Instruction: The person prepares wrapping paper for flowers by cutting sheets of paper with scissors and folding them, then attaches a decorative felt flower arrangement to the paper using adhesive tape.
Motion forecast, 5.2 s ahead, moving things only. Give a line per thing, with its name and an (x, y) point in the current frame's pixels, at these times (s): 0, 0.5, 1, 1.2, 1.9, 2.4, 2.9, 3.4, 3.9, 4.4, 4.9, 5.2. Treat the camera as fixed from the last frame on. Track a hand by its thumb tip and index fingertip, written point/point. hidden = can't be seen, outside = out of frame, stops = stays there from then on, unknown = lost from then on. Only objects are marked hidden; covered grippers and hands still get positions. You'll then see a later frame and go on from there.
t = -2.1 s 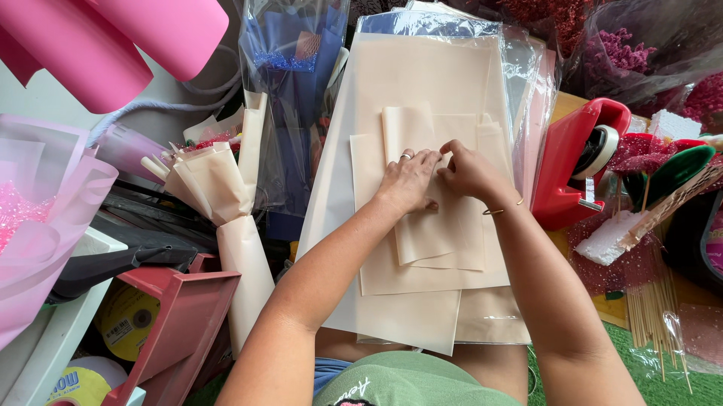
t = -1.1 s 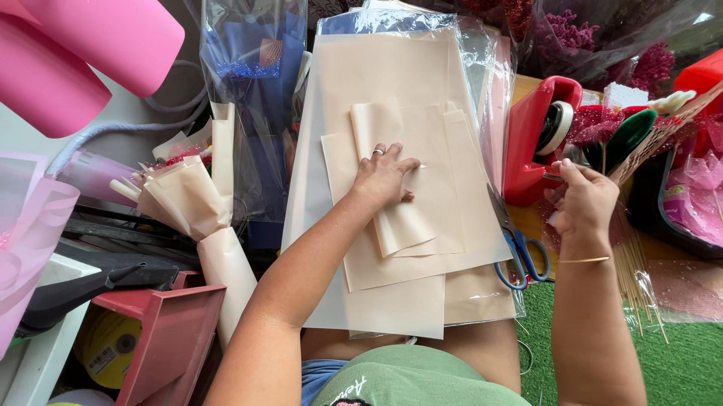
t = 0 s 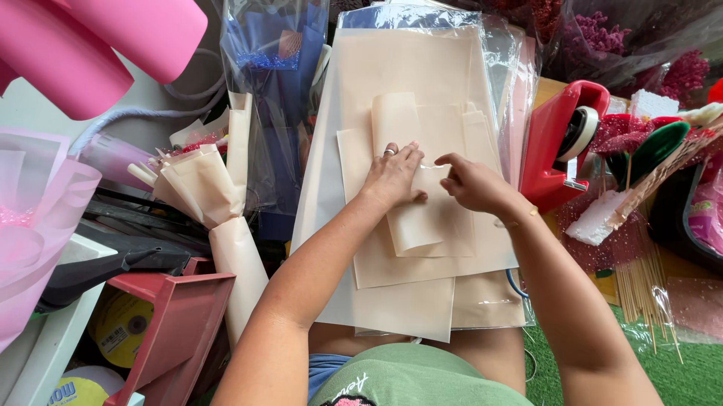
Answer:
folded beige wrapping paper: (418, 178) (414, 178) (416, 177) (418, 179) (420, 183) (424, 183) (417, 182) (401, 178) (396, 186) stops
red and white felt flower arrangement on foam base: (633, 164) (633, 164) (633, 164) (633, 164) (633, 164) (633, 164) (645, 161) (607, 160) (415, 188) (419, 189) (414, 181) (414, 180)
left hand: (425, 198)/(421, 158) (422, 197)/(418, 154) (418, 169)/(413, 138) (405, 136)/(405, 133) (391, 145)/(405, 138) (390, 143)/(406, 136) (401, 228)/(379, 243) (379, 225)/(365, 219) (390, 237)/(366, 226) (402, 251)/(376, 234) (401, 246)/(379, 234) (403, 245)/(386, 236)
right hand: (447, 185)/(441, 166) (436, 169)/(430, 163) (423, 178)/(420, 164) (418, 184)/(418, 164) (379, 253)/(373, 216) (421, 298)/(413, 267) (605, 215)/(614, 224) (528, 254)/(524, 249) (423, 257)/(433, 244) (418, 256)/(429, 251) (452, 243)/(463, 250) (441, 242)/(446, 255)

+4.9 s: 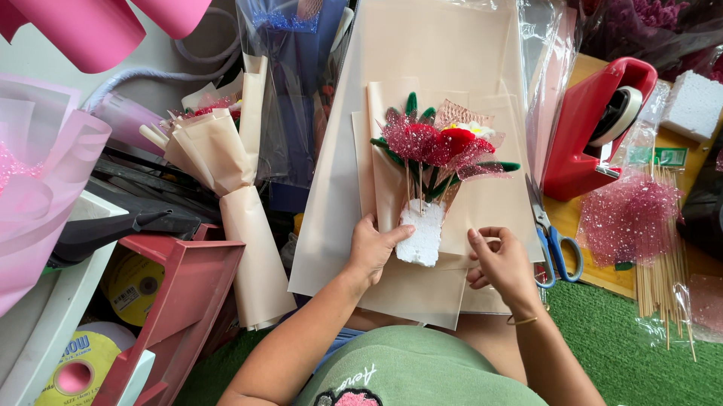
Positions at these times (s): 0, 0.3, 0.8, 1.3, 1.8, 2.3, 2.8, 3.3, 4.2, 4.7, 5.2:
folded beige wrapping paper: (416, 171) (417, 171) (418, 174) (420, 174) (426, 174) (424, 175) (424, 176) (425, 175) (432, 174) (437, 167) (440, 165)
red and white felt flower arrangement on foam base: (435, 161) (436, 160) (439, 163) (439, 170) (441, 172) (441, 172) (437, 170) (437, 170) (441, 170) (446, 171) (449, 169)
left hand: (417, 228)/(394, 214) (418, 227)/(400, 217) (423, 228)/(405, 218) (399, 216)/(398, 221) (398, 218)/(395, 225) (425, 238)/(401, 219) (421, 236)/(399, 221) (420, 236)/(398, 222) (424, 233)/(406, 221) (403, 224)/(398, 219) (405, 226)/(392, 223)
right hand: (470, 228)/(479, 236) (458, 227)/(461, 240) (443, 228)/(447, 239) (431, 243)/(443, 246) (429, 252)/(443, 247) (428, 251)/(443, 246) (448, 235)/(444, 245) (446, 239)/(444, 239) (432, 235)/(437, 242) stops

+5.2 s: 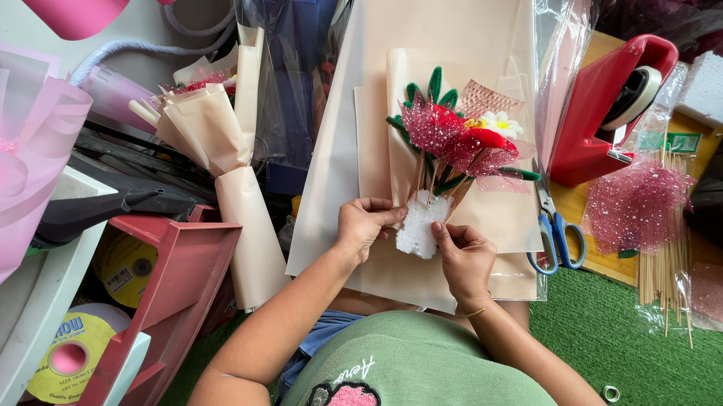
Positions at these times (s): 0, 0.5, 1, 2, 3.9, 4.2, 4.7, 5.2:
folded beige wrapping paper: (445, 147) (470, 94) (507, 42) (593, 101) (645, 205) (632, 205) (542, 141) (538, 143)
red and white felt flower arrangement on foam base: (454, 151) (477, 133) (494, 130) (512, 184) (511, 276) (502, 268) (460, 243) (450, 276)
left hand: (407, 210)/(394, 207) (420, 204)/(411, 205) (437, 233)/(414, 191) (435, 257)/(416, 204) (424, 271)/(400, 246) (428, 284)/(398, 248) (387, 256)/(347, 239) (394, 266)/(353, 242)
right hand: (436, 223)/(439, 229) (450, 224)/(455, 226) (455, 224)/(462, 223) (462, 280)/(441, 253) outside (558, 343)/(539, 335) (481, 356)/(490, 347) (473, 302)/(491, 257)

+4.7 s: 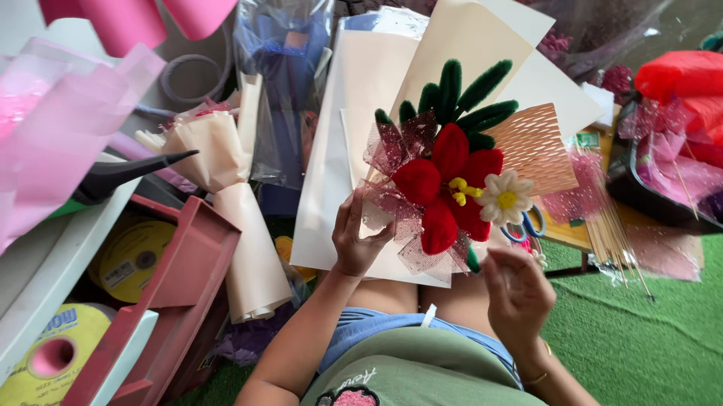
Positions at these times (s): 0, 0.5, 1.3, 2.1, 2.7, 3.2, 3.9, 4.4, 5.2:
folded beige wrapping paper: (497, 90) (495, 89) (525, 107) (542, 119) (521, 110) (504, 93) (524, 108) (477, 75) (447, 144)
red and white felt flower arrangement on foam base: (452, 186) (451, 193) (483, 202) (482, 201) (468, 187) (454, 177) (462, 207) (431, 167) (394, 165)
left hand: (391, 216)/(360, 192) (398, 222)/(364, 195) (413, 235)/(390, 197) (414, 243)/(400, 207) (414, 241)/(394, 204) (407, 233)/(382, 198) (409, 241)/(384, 206) (413, 232)/(387, 200) (418, 268)/(458, 250)
right hand: (486, 263)/(492, 253) (474, 180)/(481, 146) (498, 191)/(468, 157) (487, 208)/(441, 147) (476, 192)/(425, 133) (487, 189)/(469, 157) (577, 216)/(586, 220) (539, 272)/(560, 261) (501, 281)/(494, 272)

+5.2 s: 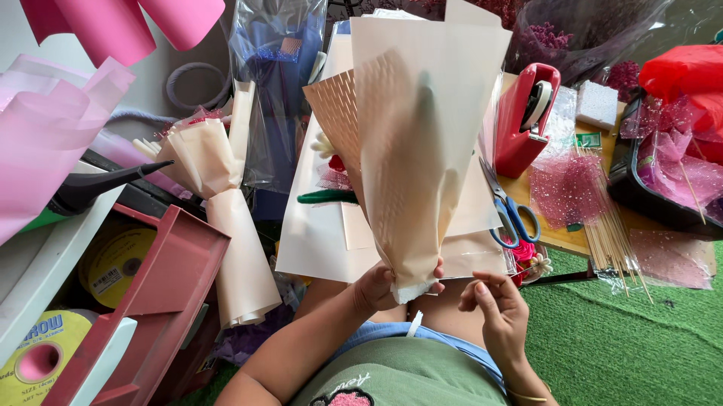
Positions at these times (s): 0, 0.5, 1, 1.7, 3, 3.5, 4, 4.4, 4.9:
folded beige wrapping paper: (420, 147) (470, 152) (438, 105) (423, 156) (425, 158) (425, 156) (426, 151) (439, 123) (472, 91)
red and white felt flower arrangement on foam base: (367, 169) (410, 160) (417, 135) (420, 153) (423, 156) (423, 154) (424, 151) (432, 134) (427, 147)
left hand: (392, 274)/(435, 254) (432, 260)/(428, 219) (403, 218)/(373, 191) (400, 221)/(372, 192) (397, 231)/(373, 194) (400, 224)/(373, 193) (396, 228)/(374, 191) (395, 216)/(375, 179) (395, 214)/(373, 186)
right hand: (480, 287)/(473, 277) (435, 254)/(435, 252) (402, 212)/(408, 213) (403, 214)/(405, 218) (405, 224)/(404, 220) (412, 225)/(405, 221) (404, 226)/(400, 216) (402, 221)/(398, 203) (432, 228)/(436, 207)

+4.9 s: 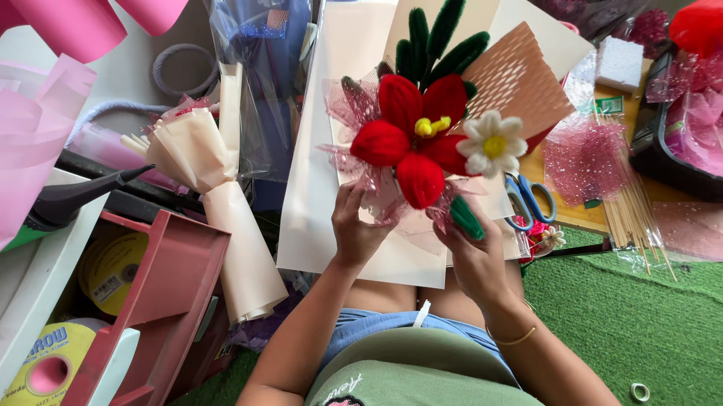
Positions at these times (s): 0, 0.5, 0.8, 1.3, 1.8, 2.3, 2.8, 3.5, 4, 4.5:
folded beige wrapping paper: (474, 68) (494, 65) (476, 61) (382, 111) (456, 115) outside outside outside outside outside
red and white felt flower arrangement on foam base: (427, 133) (437, 176) (418, 164) (312, 154) (362, 183) (695, 143) (702, 161) (699, 158) (695, 137) (685, 138)
strip of clear adhesive tape: hidden hidden hidden hidden hidden (553, 107) (555, 99) (562, 112) (558, 128) (557, 128)
left hand: (395, 206)/(370, 179) (379, 208)/(346, 185) (375, 206)/(336, 183) (398, 259)/(419, 221) (429, 289)/(448, 237) (605, 235)/(600, 207) (581, 236)/(581, 212) (585, 231)/(581, 191) (579, 228)/(582, 189) (567, 224)/(555, 175)
right hand: (435, 223)/(438, 200) (568, 131)/(572, 146) (704, 122)/(697, 127) (536, 254)/(527, 248) (512, 228)/(501, 215) (541, 125)/(547, 126) (552, 104)/(545, 115) (595, 240)/(594, 242) (589, 220)/(600, 231) (571, 153)/(570, 158)

